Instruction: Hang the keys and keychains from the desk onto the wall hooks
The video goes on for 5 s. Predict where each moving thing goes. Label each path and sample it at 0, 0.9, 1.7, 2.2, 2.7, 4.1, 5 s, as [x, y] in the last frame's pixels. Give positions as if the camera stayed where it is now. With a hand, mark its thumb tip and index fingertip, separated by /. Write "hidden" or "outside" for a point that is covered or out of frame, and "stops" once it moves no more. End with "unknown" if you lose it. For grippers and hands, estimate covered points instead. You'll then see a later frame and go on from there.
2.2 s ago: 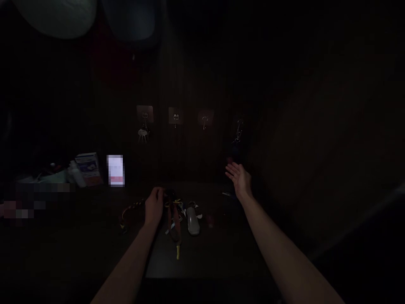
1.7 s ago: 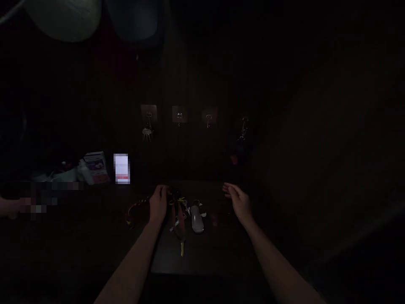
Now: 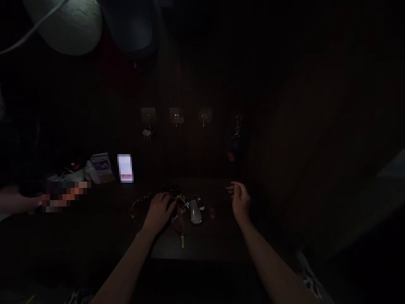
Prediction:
key ring with red tag: [213, 212] [213, 212] [213, 212] [213, 212] [213, 212] [210, 195] [213, 200]
brown strap keychain with yellow key: [179, 220] [170, 215] [172, 210] stops
left hand: [175, 202]/[175, 199] [163, 200]/[166, 198] [156, 200]/[160, 195] [160, 200]/[163, 196] [160, 199]/[164, 196] [213, 194]/[215, 193] [215, 197]/[217, 196]
right hand: [236, 185]/[231, 184] [242, 188]/[236, 189] [223, 207]/[219, 204] [230, 205]/[220, 200] [232, 198]/[225, 191] [213, 184]/[211, 184] [215, 188]/[216, 186]

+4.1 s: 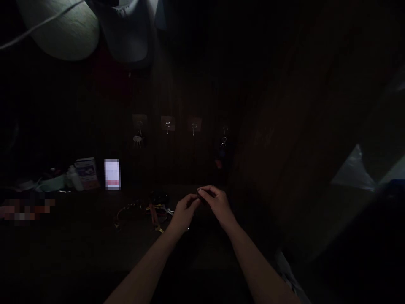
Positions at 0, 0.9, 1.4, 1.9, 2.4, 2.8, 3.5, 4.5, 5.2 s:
key ring with red tag: [197, 202] [199, 206] [198, 210] [199, 210] [201, 205] [215, 175] [221, 156] [220, 159] [220, 159]
left hand: [199, 200]/[202, 199] [201, 203]/[203, 203] [200, 205]/[198, 209] [201, 206]/[198, 202] [202, 208]/[201, 200] [188, 201]/[188, 195] [165, 205]/[165, 200] [163, 205]/[164, 200] [151, 204]/[153, 198]
right hand: [200, 191]/[198, 191] [201, 194]/[202, 193] [200, 197]/[201, 194] [202, 199]/[201, 195] [206, 194]/[205, 191] [218, 169]/[218, 168] [230, 137]/[231, 136] [223, 167]/[223, 165] [205, 202]/[201, 200]

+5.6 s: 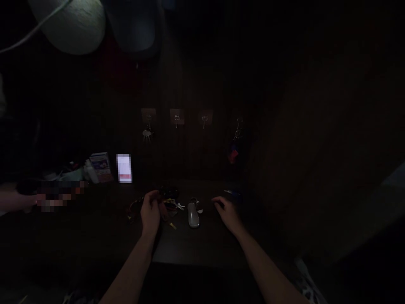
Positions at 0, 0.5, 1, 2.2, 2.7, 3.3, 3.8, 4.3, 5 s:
small dark reddish keychain: hidden hidden [150, 188] [164, 181] [175, 169] [177, 130] [178, 133] stops
left hand: [155, 201]/[157, 193] [147, 193]/[149, 186] [154, 187]/[156, 184] [166, 178]/[167, 178] [174, 166]/[173, 160] [176, 126]/[176, 122] [177, 130]/[177, 127] [173, 152]/[172, 148] [188, 205]/[196, 198]

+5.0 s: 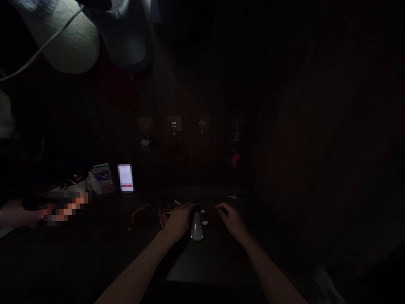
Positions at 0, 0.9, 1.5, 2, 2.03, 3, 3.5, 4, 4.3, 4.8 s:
key with black fob: hidden hidden hidden hidden hidden [174, 219] [181, 218] [183, 220] [174, 213] [172, 189]
keychain with yellow cord loop: [172, 214] [172, 214] [172, 214] [172, 214] [179, 220] [203, 204] stops
grey oval fob with keys: [197, 226] [197, 226] [205, 223] [218, 207] stops
brown strap keychain with yellow key: [162, 217] [159, 220] [161, 232] hidden hidden hidden hidden hidden hidden hidden
left hand: [190, 214]/[199, 206] [153, 200]/[155, 193] [163, 228]/[166, 206] [160, 231]/[175, 221] [162, 231]/[177, 221] [166, 220]/[175, 215] [176, 221]/[181, 217] [181, 220]/[182, 217] [174, 212]/[174, 210] [171, 177]/[169, 178]
right hand: [218, 209]/[214, 210] [218, 210]/[213, 210] [204, 221]/[198, 215] [207, 220]/[195, 210] [204, 223]/[192, 213] [217, 209]/[210, 204] [196, 227]/[189, 221] [195, 228]/[187, 224] [199, 222]/[193, 219] [202, 219]/[196, 219]

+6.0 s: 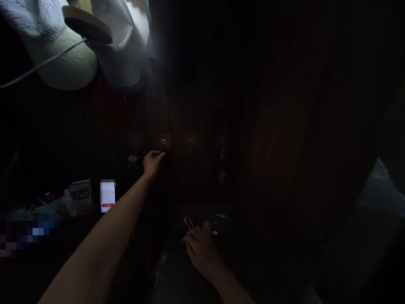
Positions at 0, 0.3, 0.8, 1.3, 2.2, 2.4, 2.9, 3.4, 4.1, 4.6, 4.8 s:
keychain with yellow cord loop: [189, 224] [189, 224] [189, 224] [189, 224] [189, 224] [189, 224] [188, 227] [187, 228] [179, 232] [179, 228] [181, 218]
silvery charm keychain: [161, 267] [161, 267] [161, 267] hidden hidden hidden hidden [155, 281] hidden hidden hidden
black car key fob: hidden hidden hidden hidden [182, 232] [180, 231] [175, 229] [173, 236] [180, 254] stops
left hand: [165, 153]/[161, 153] [164, 157]/[161, 157] [164, 169]/[163, 167] [172, 207]/[175, 204] [180, 240]/[185, 225] [176, 240]/[184, 227] [167, 238]/[170, 222] [167, 243]/[174, 232] [177, 234]/[177, 230] [179, 223]/[179, 223] [181, 213]/[182, 214]
right hand: [187, 242]/[183, 244] [187, 242]/[183, 245] [187, 243]/[183, 244] [189, 244]/[184, 244] [213, 224]/[207, 222] [213, 225]/[206, 222] [196, 239]/[189, 231] [193, 242]/[187, 232] [195, 243]/[183, 232] [203, 232]/[195, 222] [203, 232]/[195, 222]

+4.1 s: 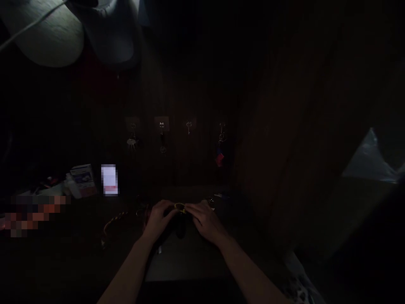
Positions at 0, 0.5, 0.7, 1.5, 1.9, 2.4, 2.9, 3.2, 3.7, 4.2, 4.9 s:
keychain with yellow cord loop: [180, 208] [180, 204] [181, 196] [159, 146] [160, 140] [163, 137] [163, 140] stops
left hand: [177, 209]/[178, 206] [179, 199]/[180, 200] [181, 191]/[182, 192] [157, 144]/[157, 140] [158, 135]/[159, 132] [164, 137]/[163, 134] [164, 145]/[162, 145] [162, 158]/[161, 156] [151, 190]/[151, 188] [130, 205]/[133, 202] [122, 215]/[127, 204]
right hand: [194, 216]/[183, 208] [201, 208]/[194, 199] [201, 208]/[194, 199] [201, 208]/[193, 200] [201, 208]/[193, 201] [201, 208]/[193, 203] stops

